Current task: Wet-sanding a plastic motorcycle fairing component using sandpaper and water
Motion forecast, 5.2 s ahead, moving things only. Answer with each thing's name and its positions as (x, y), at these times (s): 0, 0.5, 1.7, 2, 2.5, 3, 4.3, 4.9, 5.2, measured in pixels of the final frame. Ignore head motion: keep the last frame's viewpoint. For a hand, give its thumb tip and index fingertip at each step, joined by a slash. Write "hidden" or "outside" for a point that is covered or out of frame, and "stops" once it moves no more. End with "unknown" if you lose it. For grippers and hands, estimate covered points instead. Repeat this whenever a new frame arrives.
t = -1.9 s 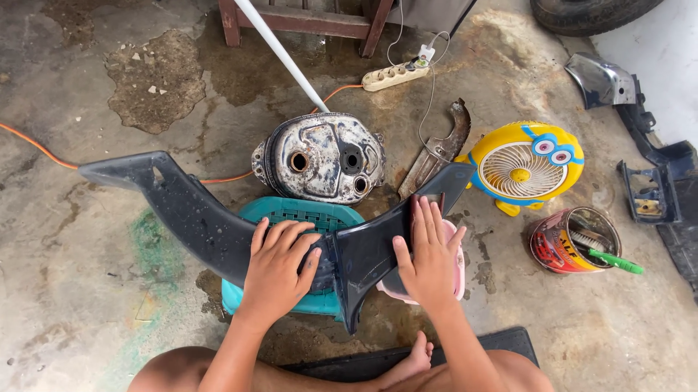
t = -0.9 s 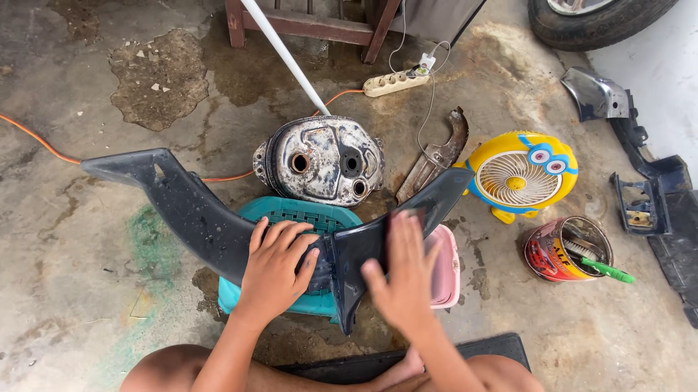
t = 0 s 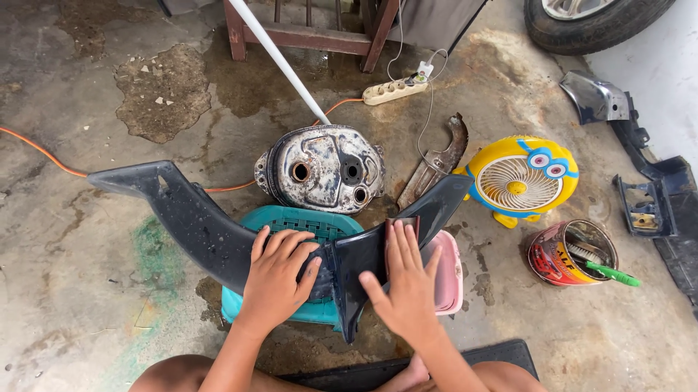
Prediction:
small reddish-brown sandpaper piece: (402, 231) (436, 207) (461, 189) (466, 188) (454, 183) (469, 183) (462, 181) (432, 196) (399, 224)
right hand: (362, 272)/(390, 225) (400, 225)/(427, 196) (435, 197)/(460, 179) (443, 193)/(463, 175) (440, 199)/(447, 174) (445, 194)/(465, 171) (444, 172)/(455, 169) (403, 212)/(414, 192) (364, 264)/(383, 218)

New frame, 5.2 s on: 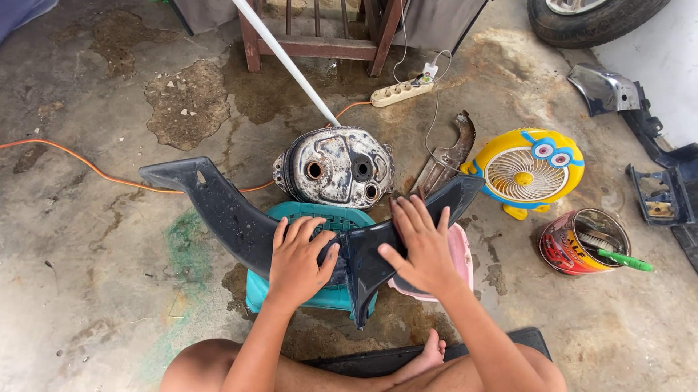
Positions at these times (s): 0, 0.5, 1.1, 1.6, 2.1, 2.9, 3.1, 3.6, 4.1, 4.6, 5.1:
small reddish-brown sandpaper piece: (406, 210) (369, 226) (392, 206) (395, 208) (366, 219) (380, 218) (384, 216) (409, 204) (414, 202) (377, 216) (492, 188)
right hand: (375, 248)/(391, 206) (338, 284)/(353, 226) (364, 236)/(377, 201) (360, 237)/(379, 203) (334, 265)/(352, 218) (345, 253)/(365, 213) (359, 245)/(367, 215) (384, 225)/(399, 198) (380, 223)/(401, 194) (350, 262)/(361, 215) (481, 186)/(492, 169)

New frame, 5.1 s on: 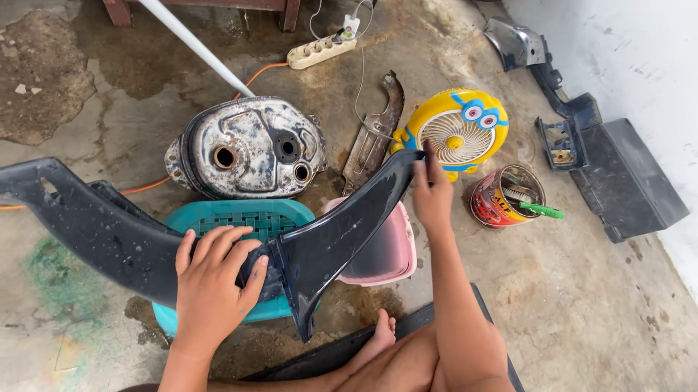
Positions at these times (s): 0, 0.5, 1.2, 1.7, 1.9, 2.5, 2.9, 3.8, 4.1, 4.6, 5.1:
black curved plastic motorcycle fairing: (273, 267) (273, 268) (278, 266) (279, 265) (278, 266) (265, 264) (280, 252) (298, 243) stops
small reddish-brown sandpaper piece: (429, 163) (381, 228) (421, 208) (359, 214) (364, 218) (383, 241) (396, 228) (381, 224) (383, 223) (388, 230) (388, 228)
left hand: (264, 260)/(258, 249) (266, 258)/(258, 237) (286, 248)/(281, 219) (278, 251)/(269, 231) (283, 253)/(275, 233) (308, 232)/(286, 214) (330, 218)/(309, 204) (347, 198)/(324, 196) (346, 198)/(318, 196) (343, 201)/(315, 199) (340, 200)/(314, 197)
right hand: (417, 163)/(427, 142) (368, 226)/(374, 226) (423, 201)/(418, 195) (336, 251)/(343, 207) (351, 246)/(349, 213) (384, 230)/(381, 234) (399, 226)/(396, 219) (379, 211)/(364, 221) (389, 212)/(378, 215) (395, 219)/(377, 217) (393, 221)/(379, 216)

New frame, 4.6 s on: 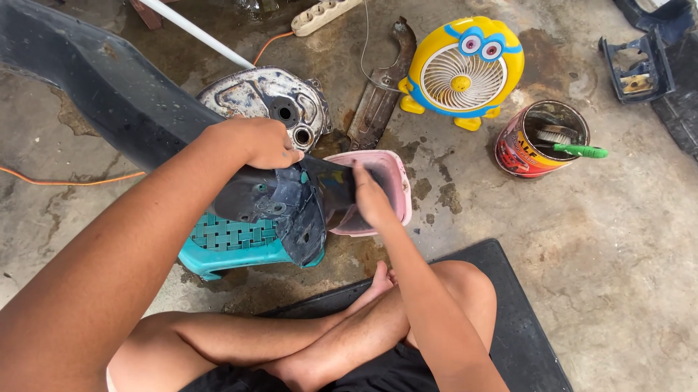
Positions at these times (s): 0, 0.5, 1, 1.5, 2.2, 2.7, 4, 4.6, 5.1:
black curved plastic motorcycle fairing: (270, 192) (272, 192) (270, 194) (271, 191) (258, 199) (253, 192) (254, 192) (250, 194) (228, 196)
small reddish-brown sandpaper piece: (359, 174) (361, 172) (350, 173) (353, 173) (378, 190) (330, 175) (370, 187) (343, 176) (377, 183)
left hand: (304, 148)/(290, 150) (302, 147)/(288, 148) (300, 150)/(289, 152) (300, 148)/(281, 152) (283, 161)/(258, 169) (277, 159)/(247, 164) (277, 161)/(243, 164) (277, 159)/(243, 166) (259, 156)/(245, 166)
right hand: (356, 161)/(353, 164) (357, 164)/(357, 163) (351, 166)/(343, 160) (360, 164)/(340, 161) (385, 174)/(377, 192) (327, 223)/(326, 169) (381, 173)/(372, 178) (347, 190)/(348, 163) (378, 165)/(374, 178)

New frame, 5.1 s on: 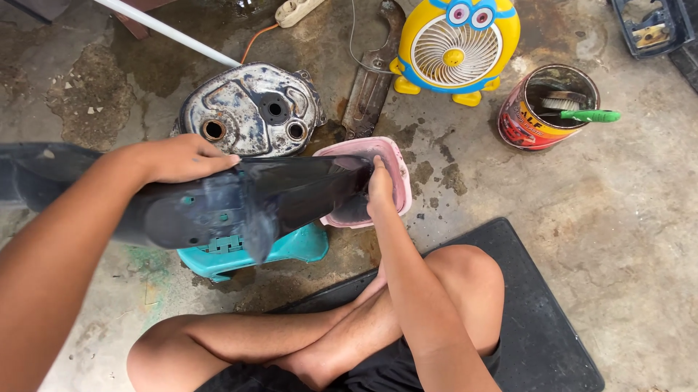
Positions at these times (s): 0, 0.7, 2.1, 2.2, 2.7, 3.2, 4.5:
black curved plastic motorcycle fairing: (218, 200) (178, 218) (234, 212) (233, 212) (228, 215) (229, 217) (219, 210)
small reddish-brown sandpaper piece: (374, 172) (365, 152) hidden hidden hidden hidden hidden
left hand: (243, 158)/(234, 169) (183, 186)/(189, 177) (236, 195)/(238, 183) (234, 195)/(238, 181) (228, 203)/(231, 180) (229, 200)/(233, 187) (224, 196)/(227, 181)
right hand: (372, 154)/(371, 167) (354, 159)/(363, 138) (350, 132)/(357, 104) (377, 116)/(390, 93) (261, 248)/(247, 201) (390, 119)/(394, 90) (254, 276)/(247, 227)

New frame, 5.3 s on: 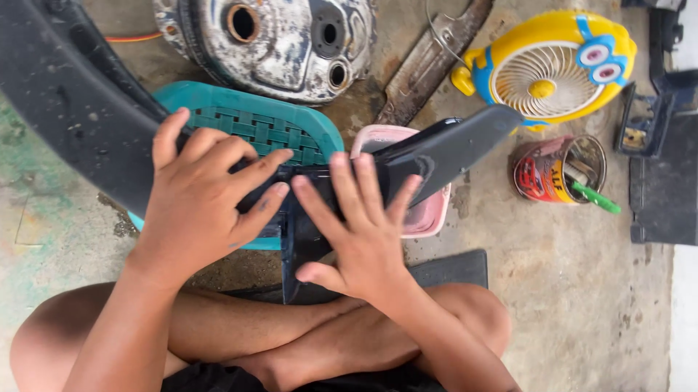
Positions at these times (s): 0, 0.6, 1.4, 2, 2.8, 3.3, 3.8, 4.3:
left hand: (286, 184)/(287, 154) (286, 185)/(287, 157) (282, 187)/(286, 166) (277, 189)/(275, 174) (277, 186)/(276, 174) (275, 183)/(275, 173) (278, 187)/(280, 171) (279, 188)/(281, 165)
right hand: (294, 278)/(299, 183) (468, 176)/(482, 123) (463, 178)/(481, 120) (498, 155)/(534, 128) (517, 142)/(580, 133) (388, 213)/(466, 152) (297, 291)/(314, 204) (267, 326)/(310, 219)

